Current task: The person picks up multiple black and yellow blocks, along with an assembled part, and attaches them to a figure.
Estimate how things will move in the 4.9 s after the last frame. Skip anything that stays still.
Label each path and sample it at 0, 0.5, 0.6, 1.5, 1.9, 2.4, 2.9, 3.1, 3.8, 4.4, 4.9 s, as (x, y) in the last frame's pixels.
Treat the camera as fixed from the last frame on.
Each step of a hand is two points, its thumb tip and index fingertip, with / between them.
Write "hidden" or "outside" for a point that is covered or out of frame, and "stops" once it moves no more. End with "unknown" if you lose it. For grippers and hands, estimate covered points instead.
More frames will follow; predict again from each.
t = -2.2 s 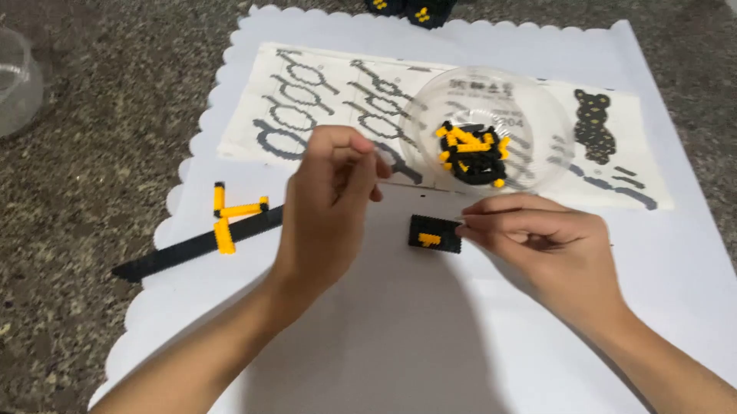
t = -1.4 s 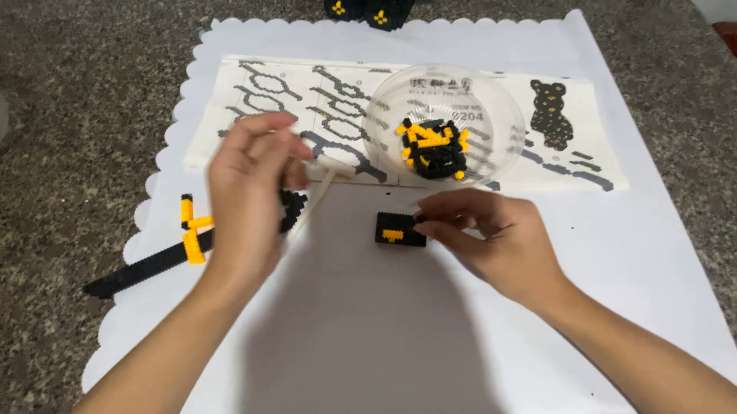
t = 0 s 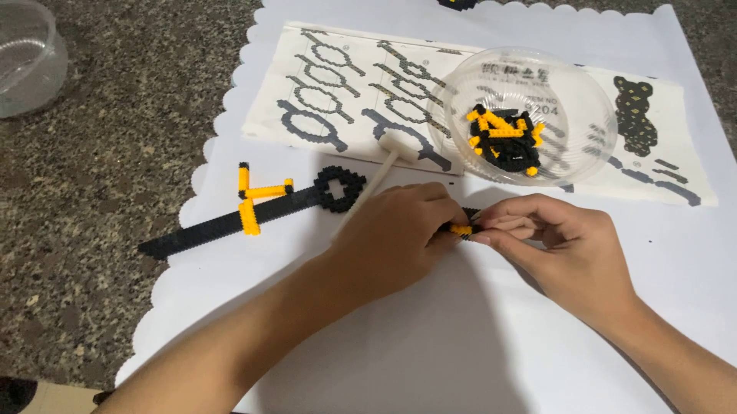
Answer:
black and yellow block assembly on a flat base: (463, 227) (460, 226) (460, 226) (460, 229) (453, 225) (454, 228) (454, 230) (460, 234) (457, 234) (464, 232) (471, 245)
small white plastic mallet: (382, 170) (382, 170) (382, 170) (382, 170) (396, 152) (420, 139) (477, 203) (486, 209) (466, 211) (444, 186) (377, 197)
left hand: (455, 235)/(463, 224) (449, 234)/(455, 226) (451, 233)/(457, 226) (449, 230)/(458, 232) (391, 217)/(384, 195) (404, 156)/(406, 160) (461, 215)/(480, 203) (468, 224)/(495, 209) (440, 213)/(466, 207) (435, 194)/(443, 184) (461, 255)/(496, 235)
right hand: (482, 240)/(486, 225) (480, 241)/(484, 222) (481, 242)/(483, 222) (473, 242)/(480, 226) (474, 241)/(478, 222) (471, 245)/(477, 227) (464, 248)/(476, 229) (470, 251)/(477, 226) (480, 251)/(470, 208) (489, 240)/(489, 199) (511, 224)/(500, 192)

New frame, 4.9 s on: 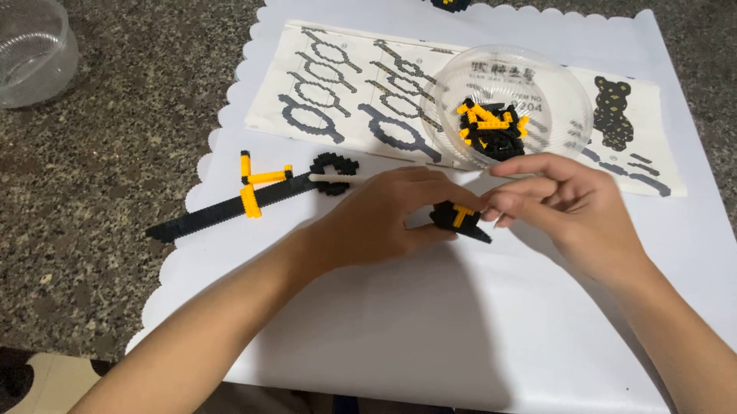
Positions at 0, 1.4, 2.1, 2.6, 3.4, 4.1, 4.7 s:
clear plastic bowl of blocks: (510, 109) (531, 150) (537, 151) (539, 150) (549, 151) (551, 155) (555, 159)
left hand: (451, 231)/(483, 212) (467, 244)/(489, 202) (465, 243)/(493, 204) (465, 242)/(490, 205) (465, 249)/(485, 215) stops
right hand: (497, 203)/(488, 174) (542, 181)/(530, 146) (532, 191)/(528, 158) (518, 196)/(520, 155) (548, 171)/(523, 147) (522, 192)/(490, 172) (526, 193)/(507, 184)

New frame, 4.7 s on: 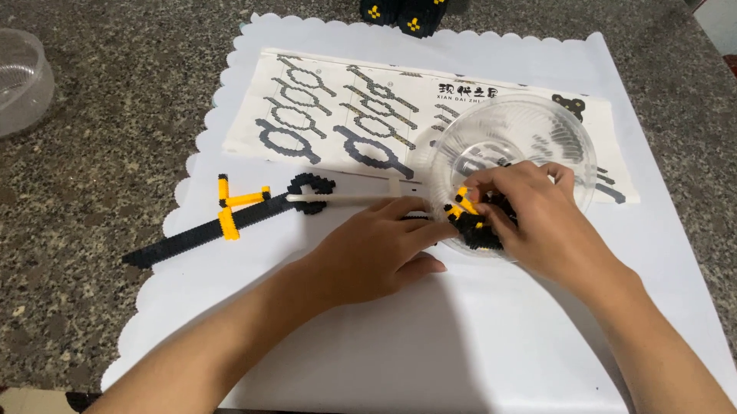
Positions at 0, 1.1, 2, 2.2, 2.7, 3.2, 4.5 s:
black and yellow block assembly on a flat base: (419, 217) (419, 217) (419, 217) (419, 217) (419, 217) (419, 217) (427, 239)
clear plastic bowl of blocks: (510, 175) (518, 174) (523, 177) (530, 177) (513, 133) stops
tiny yellow block: hidden hidden (492, 190) (494, 175) (461, 247) (423, 205) hidden
left hand: (437, 266)/(455, 228) (434, 251)/(447, 222) (437, 250)/(452, 216) (438, 250)/(457, 202) (457, 253)/(464, 242) (421, 208)/(429, 203) (418, 213)/(426, 215)
right hand: (491, 206)/(473, 198) (509, 225)/(482, 197) (500, 194)/(481, 186) (497, 180)/(487, 170) (471, 250)/(473, 212) (465, 272)/(449, 271) (440, 265)/(434, 210)

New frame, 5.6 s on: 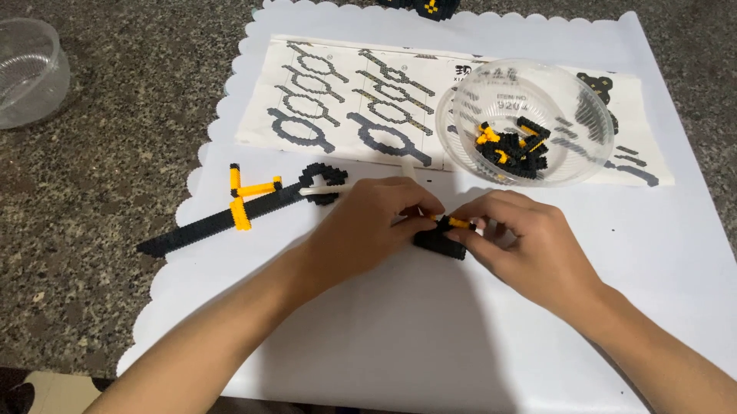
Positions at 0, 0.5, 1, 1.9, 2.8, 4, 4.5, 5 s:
small white plastic mallet: (349, 189) (349, 189) (349, 189) (349, 189) (349, 189) (404, 185) (429, 200) (435, 215)
left hand: (430, 221)/(438, 214) (431, 220)/(445, 217) (432, 226)/(435, 224) (430, 222)/(434, 226) (406, 224)/(430, 236) (392, 204)/(396, 185) (418, 202)/(430, 204) (423, 217)/(434, 220)
right hand: (456, 235)/(458, 227) (457, 232)/(453, 226) (459, 232)/(452, 226) (453, 235)/(450, 227) (452, 233)/(450, 228) (456, 236)/(447, 233) (451, 236)/(441, 227) (453, 234)/(449, 235)

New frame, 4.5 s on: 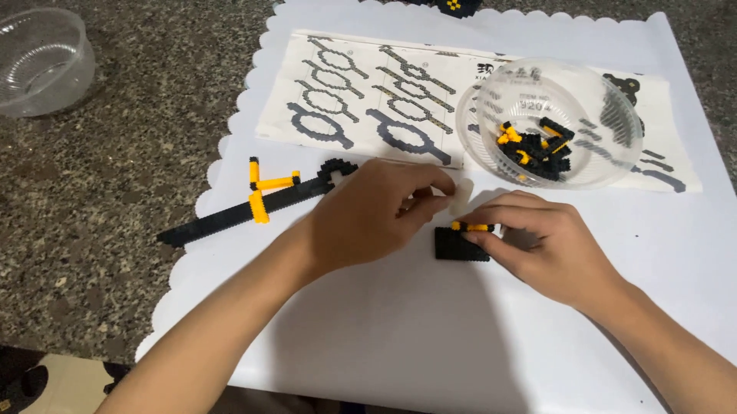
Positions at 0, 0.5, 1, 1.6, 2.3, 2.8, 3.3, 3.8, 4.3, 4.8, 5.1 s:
small white plastic mallet: (454, 198) (458, 213) (463, 211) (454, 215) (454, 221) (433, 198) (462, 207) (333, 219) stops
tiny yellow block: hidden hidden hidden hidden hidden hidden hidden (472, 213) (453, 209) (458, 211) (461, 212)
left hand: (438, 200)/(450, 202) (442, 216)/(453, 219) (443, 216)/(463, 208) (443, 219)/(461, 215) (442, 228)/(458, 217) (416, 198)/(423, 196) (450, 201)/(454, 193) (467, 215)/(465, 215) (452, 212)/(448, 215) (455, 215)/(455, 217) (454, 217)/(459, 211)
right hand: (469, 236)/(459, 226) (471, 234)/(467, 235) (470, 235)/(464, 234) (471, 236)/(468, 233) (471, 238)/(468, 231) (503, 245)/(497, 233) (495, 226)/(499, 216) (487, 209)/(489, 188) (478, 241)/(462, 221) (482, 225)/(465, 217) (489, 222)/(466, 216)

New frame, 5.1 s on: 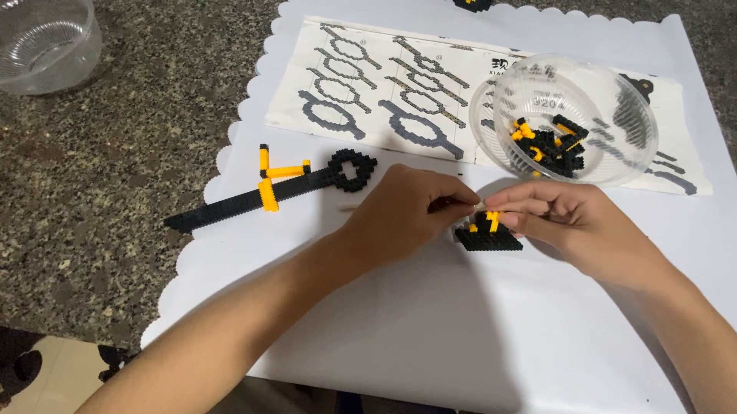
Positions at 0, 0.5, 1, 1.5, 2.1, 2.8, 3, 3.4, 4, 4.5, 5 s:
left hand: (472, 210)/(476, 205) (474, 218)/(480, 210) (470, 220)/(478, 216) (469, 221)/(480, 214) (470, 220)/(476, 217) (471, 221)/(481, 215) (470, 221)/(479, 216) (471, 221)/(481, 218) (471, 227)/(474, 226) stops
right hand: (505, 217)/(481, 210) (507, 218)/(484, 211) (506, 216)/(485, 209) (506, 219)/(485, 213) (502, 222)/(482, 213) (504, 222)/(483, 214) (507, 225)/(482, 216) (498, 232)/(484, 215) stops

